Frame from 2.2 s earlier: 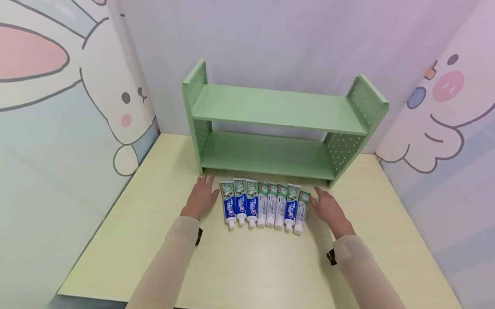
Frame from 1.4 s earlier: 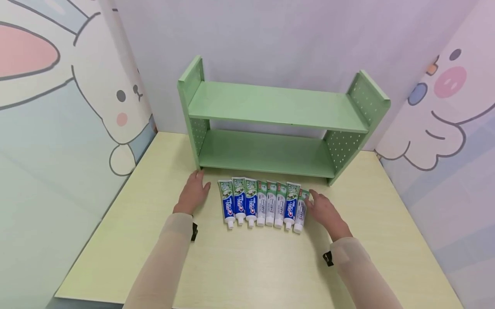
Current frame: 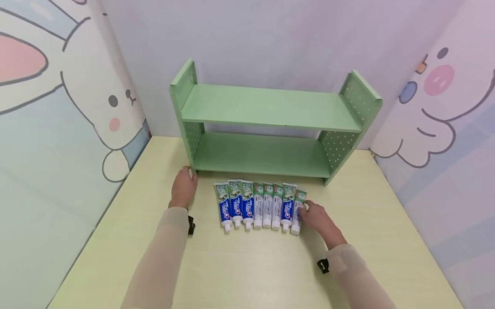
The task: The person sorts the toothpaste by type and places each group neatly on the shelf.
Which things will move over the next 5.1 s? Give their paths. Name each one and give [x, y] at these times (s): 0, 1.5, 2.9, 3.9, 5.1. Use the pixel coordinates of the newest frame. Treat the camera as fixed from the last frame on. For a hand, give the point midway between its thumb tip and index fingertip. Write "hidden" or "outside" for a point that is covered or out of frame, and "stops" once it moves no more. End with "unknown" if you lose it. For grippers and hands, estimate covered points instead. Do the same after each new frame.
white and green toothpaste tube: [298, 212] [298, 212] [299, 212] [302, 207] [302, 195]

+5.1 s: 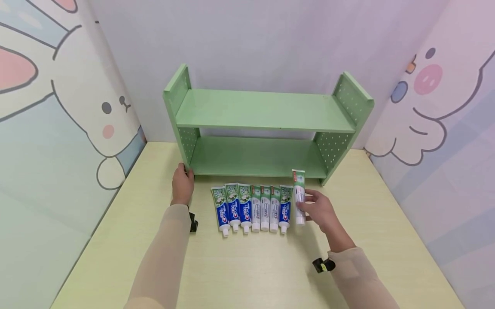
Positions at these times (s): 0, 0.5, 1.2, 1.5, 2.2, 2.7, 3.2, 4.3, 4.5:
white and green toothpaste tube: [299, 197] [302, 189] [308, 179] [310, 175] [315, 159] [317, 148] [319, 138] [322, 118] [322, 117]
right hand: [303, 199] [306, 191] [312, 182] [315, 178] [320, 161] [322, 148] [324, 138] [327, 117] [326, 115]

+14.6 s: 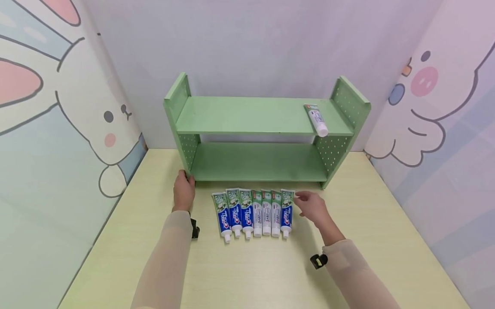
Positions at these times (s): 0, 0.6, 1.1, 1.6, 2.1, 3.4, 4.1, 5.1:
right hand: [297, 198] [294, 206] [292, 212] [292, 216] [291, 216] [290, 217] [291, 218] [293, 214]

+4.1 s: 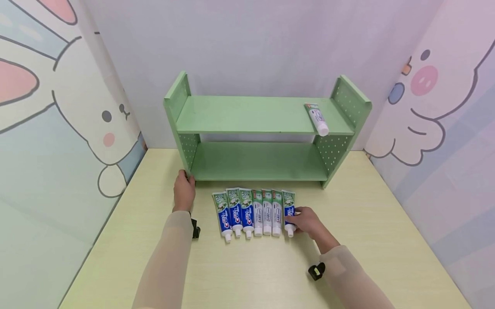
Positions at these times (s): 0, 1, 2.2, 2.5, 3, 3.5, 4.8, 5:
blue and green Crest toothpaste tube: [289, 214] [292, 208] [300, 190] [301, 185] [303, 179] [304, 174] [304, 165] [303, 165]
right hand: [291, 218] [294, 213] [302, 194] [303, 188] [305, 183] [307, 176] [309, 168] [309, 167]

